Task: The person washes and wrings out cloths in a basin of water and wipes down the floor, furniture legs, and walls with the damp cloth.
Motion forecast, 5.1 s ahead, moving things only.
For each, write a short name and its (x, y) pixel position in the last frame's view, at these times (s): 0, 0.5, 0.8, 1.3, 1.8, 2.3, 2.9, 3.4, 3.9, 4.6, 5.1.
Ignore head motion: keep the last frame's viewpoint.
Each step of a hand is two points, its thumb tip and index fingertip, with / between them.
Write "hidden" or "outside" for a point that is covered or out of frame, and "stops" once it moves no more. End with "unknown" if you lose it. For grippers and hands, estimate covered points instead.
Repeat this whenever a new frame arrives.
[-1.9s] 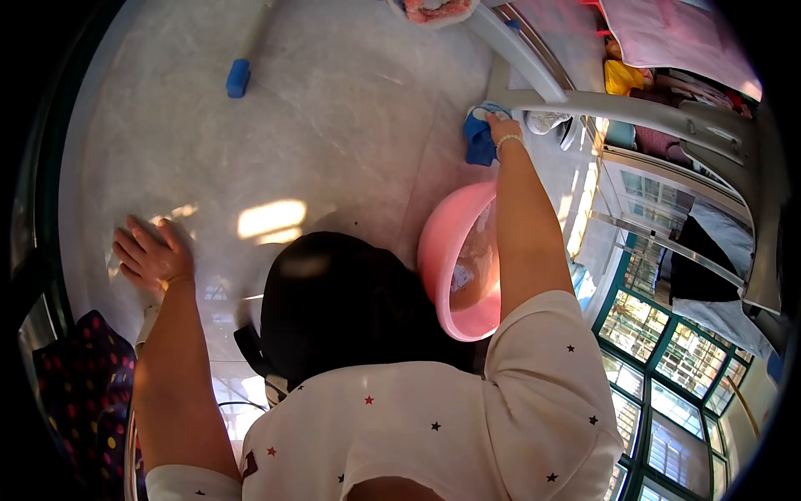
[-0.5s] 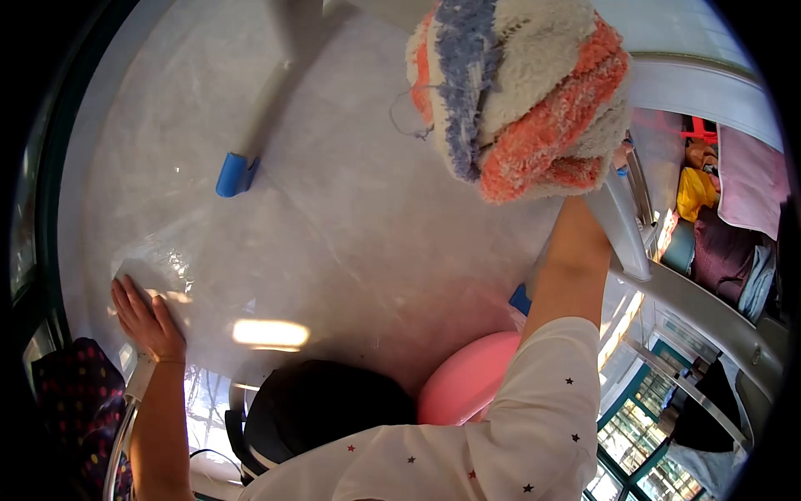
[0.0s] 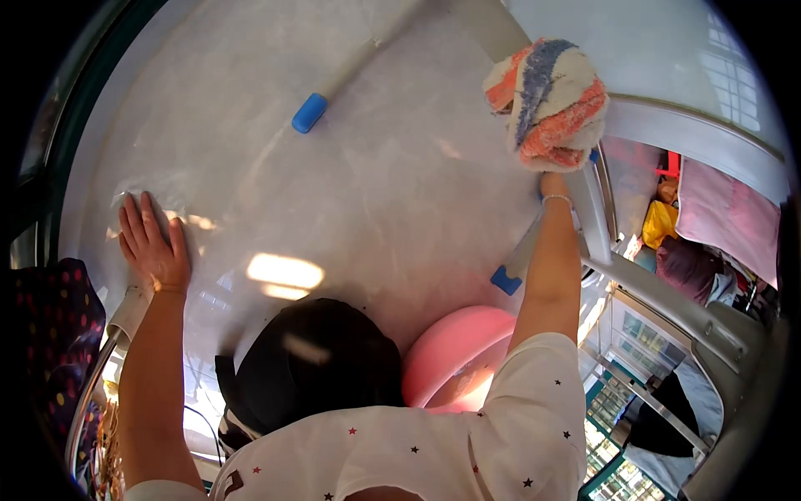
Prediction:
blue and white cleaning cloth: (544, 190) (516, 391) (507, 471) (473, 469) (468, 462) (461, 453) (483, 423) outside (472, 450) (476, 407) (481, 445)
left hand: (171, 217)/(144, 191) (172, 217)/(143, 198) (178, 221)/(149, 193) (256, 376)/(266, 368) (417, 485)/(433, 473) outside (450, 470)/(471, 440) (484, 429)/(488, 408) (486, 406)/(475, 382) (426, 388)/(445, 368) (446, 386)/(456, 382)
right hand: (552, 167)/(559, 158) (551, 393)/(575, 369) (524, 468)/(547, 456) (483, 461)/(502, 459) (484, 455)/(506, 449) (612, 443)/(612, 429) (432, 395)/(438, 374) (502, 470)/(513, 466) (493, 391)/(499, 383) (440, 388)/(442, 374) (468, 404)/(471, 404)

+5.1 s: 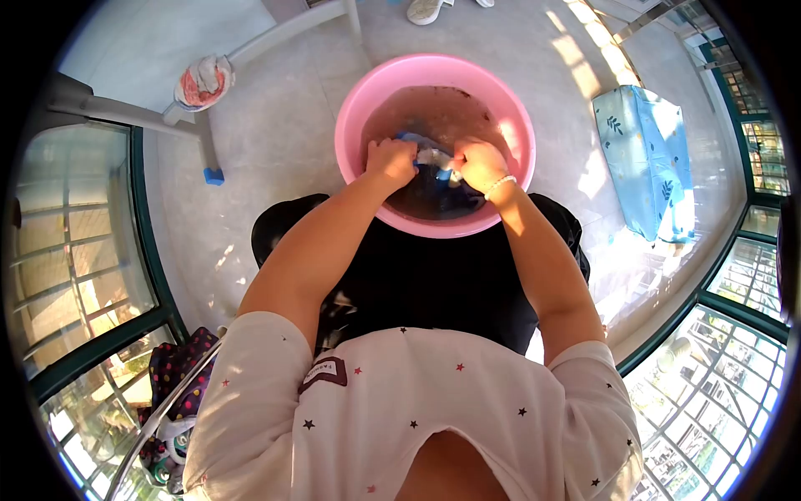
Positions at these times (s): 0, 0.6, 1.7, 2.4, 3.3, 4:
blue and white cleaning cloth: (433, 163) (449, 128) (485, 128) (438, 108) (431, 150) (435, 166)
left hand: (409, 171)/(409, 160) (426, 33)/(417, 1) (461, 133)/(468, 106) (456, 57)/(452, 45) (407, 205)/(407, 196) (476, 102)/(469, 80)
right hand: (455, 161)/(459, 158) (554, 42)/(555, 41) (487, 105)/(491, 104) (488, 123)/(477, 105) (456, 200)/(453, 199) (460, 114)/(458, 88)

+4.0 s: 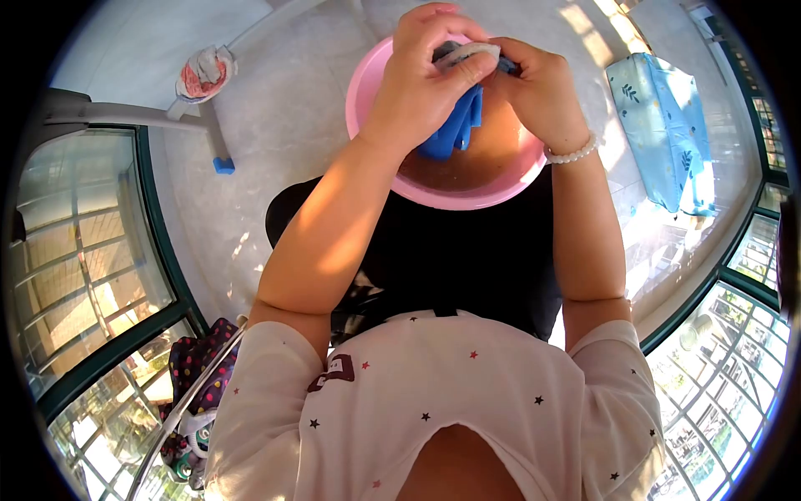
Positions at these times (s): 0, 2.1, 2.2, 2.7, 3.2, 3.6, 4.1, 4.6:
blue and white cleaning cloth: (461, 106) hidden (465, 111) (290, 145) (240, 199) (183, 239) (206, 294) (177, 200)
left hand: (493, 59)/(482, 38) (488, 121)/(479, 128) (500, 108)/(481, 119) (215, 190)/(226, 186) (238, 260)/(222, 267) stops
right hand: (476, 75)/(471, 49) (412, 154)/(410, 154) (410, 150)/(409, 147) (297, 121)/(301, 111) (275, 216)/(257, 218) (190, 245)/(179, 246) (207, 312)/(201, 299) (162, 196)/(167, 188)

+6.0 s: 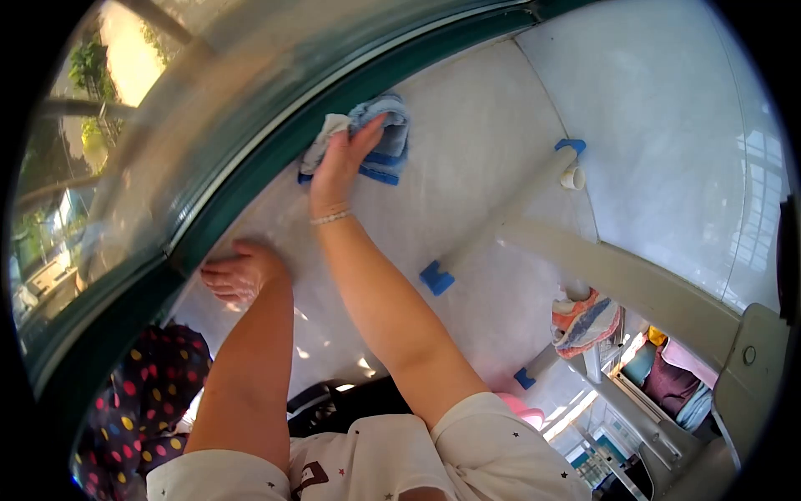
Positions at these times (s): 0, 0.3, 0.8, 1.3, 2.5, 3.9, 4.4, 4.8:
blue and white cleaning cloth: (367, 138) (494, 66) (419, 112) (525, 45) (481, 17) (302, 135) (502, 41) hidden
left hand: (233, 242)/(200, 266) (235, 237)/(201, 256) (238, 237)/(204, 253) (234, 238)/(202, 255) (230, 244)/(200, 263) (225, 259)/(201, 283) (229, 240)/(209, 249) (236, 233)/(216, 241)
right hand: (344, 123)/(386, 108) (497, 39)/(508, 42) (393, 102)/(423, 87) (529, 30)/(539, 28) (469, 19)/(507, 4) (294, 140)/(310, 109) (526, 14)/(562, 13) unknown

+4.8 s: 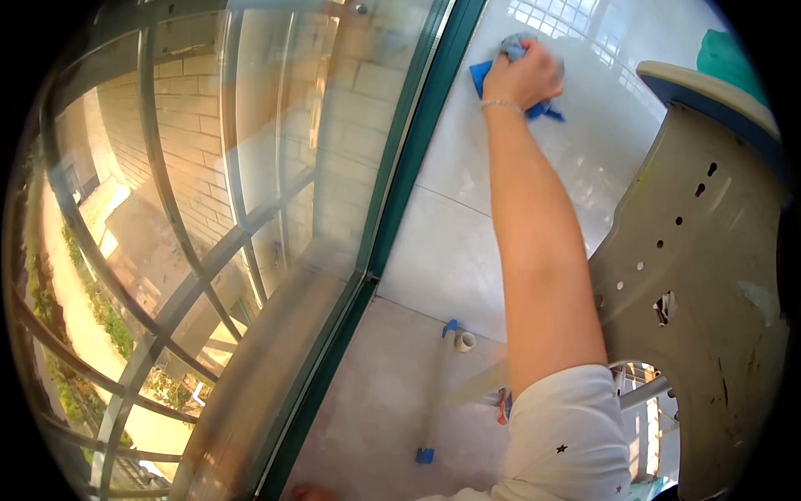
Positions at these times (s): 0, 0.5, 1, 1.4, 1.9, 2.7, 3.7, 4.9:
blue and white cleaning cloth: (513, 78) (424, 260) (460, 258) (462, 271) (462, 263) (384, 295) (386, 312) (519, 478)
left hand: (290, 483)/(276, 492) (285, 483)/(269, 494) (287, 486)/(269, 497) (290, 486)/(272, 497) (291, 486)/(273, 497) (291, 491)/outside (291, 497)/outside (292, 484)/(273, 494)
right hand: (502, 55)/(521, 48) (404, 270)/(395, 266) (466, 247)/(468, 239) (454, 251)/(458, 247) (443, 242)/(446, 239) (374, 295)/(383, 280) (367, 324)/(373, 308) (522, 478)/(512, 472)

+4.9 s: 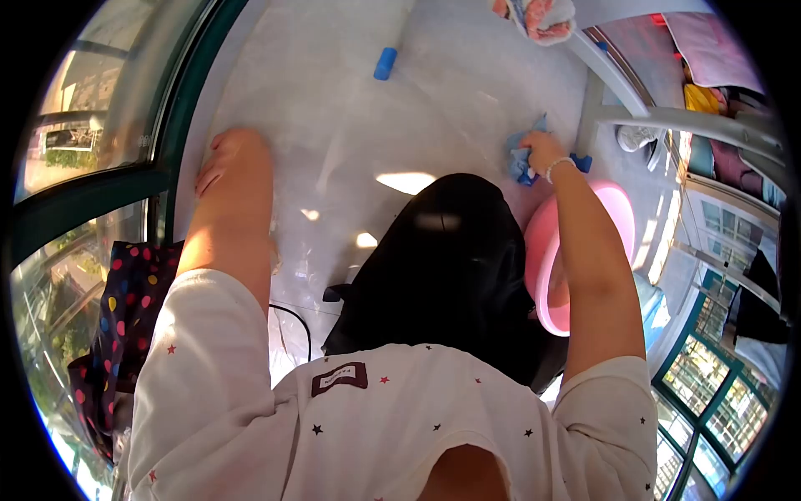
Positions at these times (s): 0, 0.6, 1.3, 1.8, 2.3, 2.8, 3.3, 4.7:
blue and white cleaning cloth: (526, 153) (341, 192) (467, 174) (283, 150) (637, 265) (659, 350) (615, 292) (654, 350)
left hand: (225, 150)/(203, 172) (231, 152)/(210, 166) (232, 152)/(214, 161) (233, 156)/(216, 163) (239, 145)/(213, 158) (601, 285)/(624, 252) (558, 259)/(563, 251) unknown
right hand: (529, 154)/(518, 141) (373, 226)/(371, 226) (469, 185)/(475, 173) (300, 150)/(313, 132) (619, 231)/(626, 191) (640, 294)/(635, 280) (559, 277)/(567, 261) unknown

